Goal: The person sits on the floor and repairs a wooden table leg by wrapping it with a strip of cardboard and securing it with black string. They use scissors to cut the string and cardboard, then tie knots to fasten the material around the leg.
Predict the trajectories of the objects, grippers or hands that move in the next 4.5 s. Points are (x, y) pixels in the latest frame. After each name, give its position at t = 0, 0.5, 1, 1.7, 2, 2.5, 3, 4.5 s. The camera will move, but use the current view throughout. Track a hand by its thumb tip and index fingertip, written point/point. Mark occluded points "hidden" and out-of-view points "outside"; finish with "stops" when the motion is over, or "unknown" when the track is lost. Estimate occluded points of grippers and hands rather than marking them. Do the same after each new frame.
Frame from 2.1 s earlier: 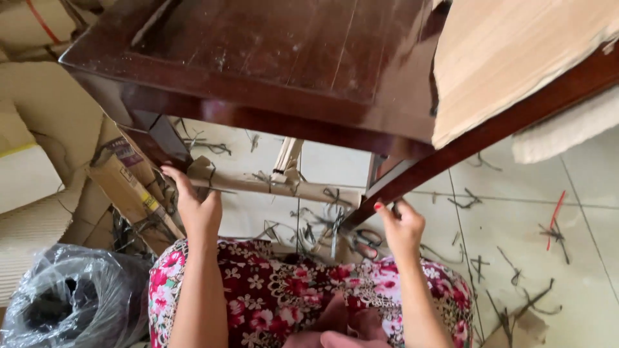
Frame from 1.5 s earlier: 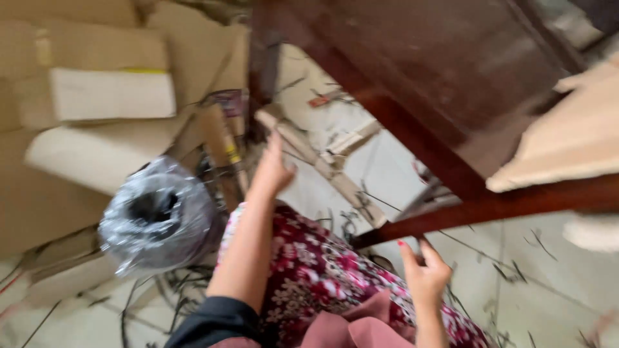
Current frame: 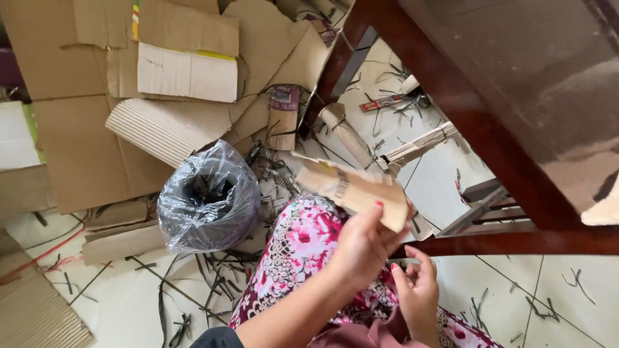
folded cardboard strip with yellow mark: (350, 189) (445, 287) (493, 290) (472, 270) (459, 262) (504, 282) (504, 287) (459, 255)
black string: hidden hidden hidden (405, 303) (412, 304) (385, 238) (397, 320) (406, 317)
left hand: (383, 204)/(394, 193) (452, 335)/outside (382, 266)/(382, 247) (396, 299)/(401, 298) (431, 324)/(435, 335) (391, 255)/(389, 237) (394, 294)/(395, 294) (402, 325)/(413, 316)
right hand: (396, 268)/(405, 250) (435, 298)/(451, 280) (481, 296)/(498, 298) (474, 278)/(473, 279) (463, 271)/(463, 273) (498, 290)/(500, 291) (492, 297)/(496, 298) (457, 259)/(463, 267)

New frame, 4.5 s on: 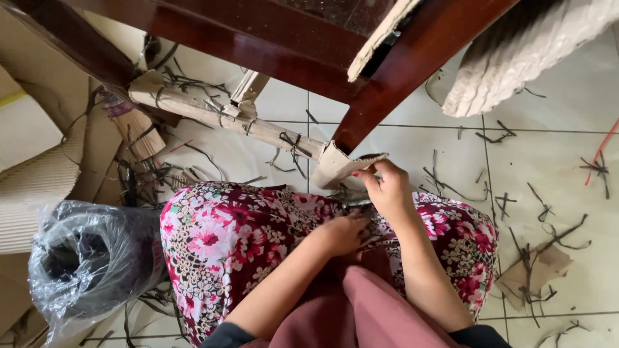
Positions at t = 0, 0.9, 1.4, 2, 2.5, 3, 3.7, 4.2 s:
black string: (366, 230) (374, 195) (363, 190) (367, 194) (406, 134) (341, 120) (362, 147) (340, 166)
left hand: (363, 240)/(373, 224) (364, 204)/(371, 192) (362, 191)/(366, 187) (338, 173)/(345, 175) (295, 134)/(305, 124) (336, 115)/(343, 98) (303, 152)/(306, 151) (336, 177)/(338, 175)
right hand: (351, 166)/(363, 169) (385, 166)/(380, 185) (372, 178)/(367, 189) (388, 205)/(386, 204) (416, 147)/(421, 145) (382, 126)/(379, 133) (378, 189)/(381, 168) (344, 159)/(369, 174)

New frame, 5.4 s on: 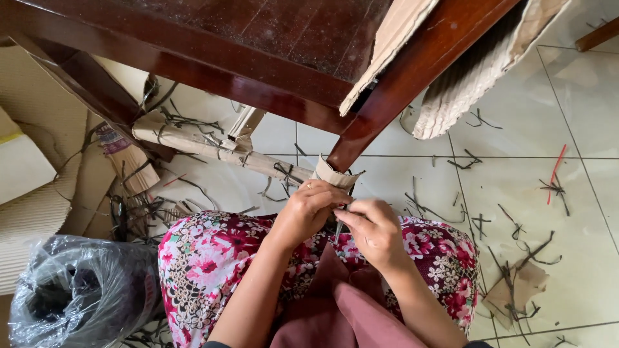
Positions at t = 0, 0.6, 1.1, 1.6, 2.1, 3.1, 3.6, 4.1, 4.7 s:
black string: (341, 209) (337, 194) (337, 196) (331, 200) (335, 198) (328, 190) (330, 194) stops
left hand: (338, 196)/(352, 200) (336, 204)/(331, 174) (326, 203)/(326, 168) (323, 200)/(322, 153) (322, 195)/(323, 159) (327, 196)/(310, 182) (332, 193)/(333, 194) (336, 199)/(333, 192) (342, 205)/(334, 195)
right hand: (342, 213)/(338, 212) (335, 194)/(339, 189) (340, 192)/(337, 186) (333, 201)/(327, 206) (350, 194)/(342, 198) (341, 196)/(335, 197) (340, 205)/(333, 201) (343, 210)/(332, 199) (342, 203)/(333, 196)

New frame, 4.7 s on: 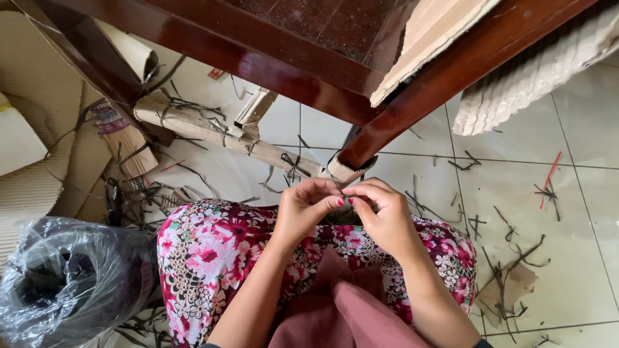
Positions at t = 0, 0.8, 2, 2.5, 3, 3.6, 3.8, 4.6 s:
black string: (342, 192) (342, 188) (358, 181) (352, 181) (355, 181) (353, 177) (353, 177) (345, 175)
left hand: (352, 201)/(343, 189) (319, 183)/(326, 197) (350, 176)/(355, 183) (349, 177)/(346, 166) (348, 183)/(344, 158) (348, 180)/(341, 175) (348, 182)/(333, 180) (320, 172)/(293, 174)
right hand: (352, 198)/(343, 190) (363, 193)/(358, 200) (360, 189)/(359, 193) (355, 188)/(353, 192) (360, 179)/(359, 180) (365, 180)/(357, 181) (365, 180)/(355, 182) (372, 171)/(386, 175)

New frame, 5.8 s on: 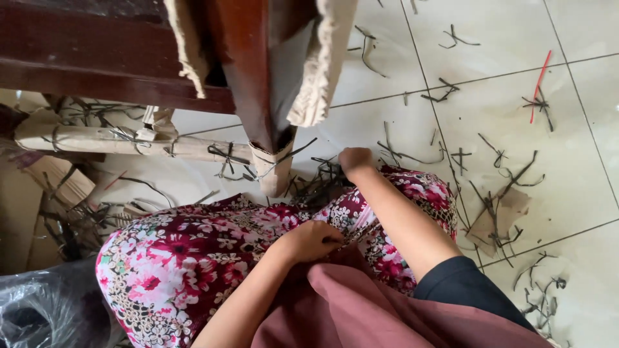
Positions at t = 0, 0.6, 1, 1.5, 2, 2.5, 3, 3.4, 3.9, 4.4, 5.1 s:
black-handled scissors: hidden (406, 159) (388, 200) (360, 207) (347, 213) (347, 231) (328, 211) (353, 203) (367, 151) (362, 146) (362, 146)
left hand: (340, 246)/(346, 244) (322, 245)/(324, 226) (213, 165)/(309, 163) (255, 151)/(289, 164) (274, 169)/(305, 161) (270, 170)/(290, 179) (261, 187)/(271, 205) (270, 190)/(281, 209) (334, 240)/(339, 210) (336, 239)/(340, 231) (338, 242)/(346, 219)
right hand: (351, 169)/(353, 168) (418, 172)/(418, 176) (436, 242)/(379, 236) (413, 254)/(364, 247) (394, 260)/(355, 251) (390, 277)/(363, 261) (361, 258)/(347, 238) (362, 222)/(371, 221) (361, 161)/(378, 167) (331, 182)/(329, 174) (394, 150)/(388, 150)

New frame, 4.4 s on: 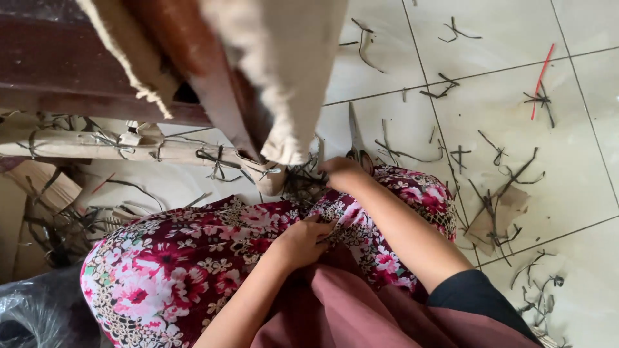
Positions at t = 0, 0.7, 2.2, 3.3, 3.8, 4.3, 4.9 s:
short black string scrap: hidden (377, 150) (353, 158) (321, 194) (321, 192) (328, 164) (324, 169)
left hand: (329, 244)/(334, 236) (331, 248)/(340, 225) (324, 222)/(331, 208) (323, 198)/(320, 194) (303, 193)/(310, 198) (308, 202)/(301, 189) (310, 220)/(303, 217)
right hand: (325, 184)/(323, 175) (389, 152)/(383, 153) (346, 163)/(347, 165) (328, 188)/(328, 197) (346, 200)/(337, 183) (334, 170)/(334, 175) (328, 150)/(325, 160)

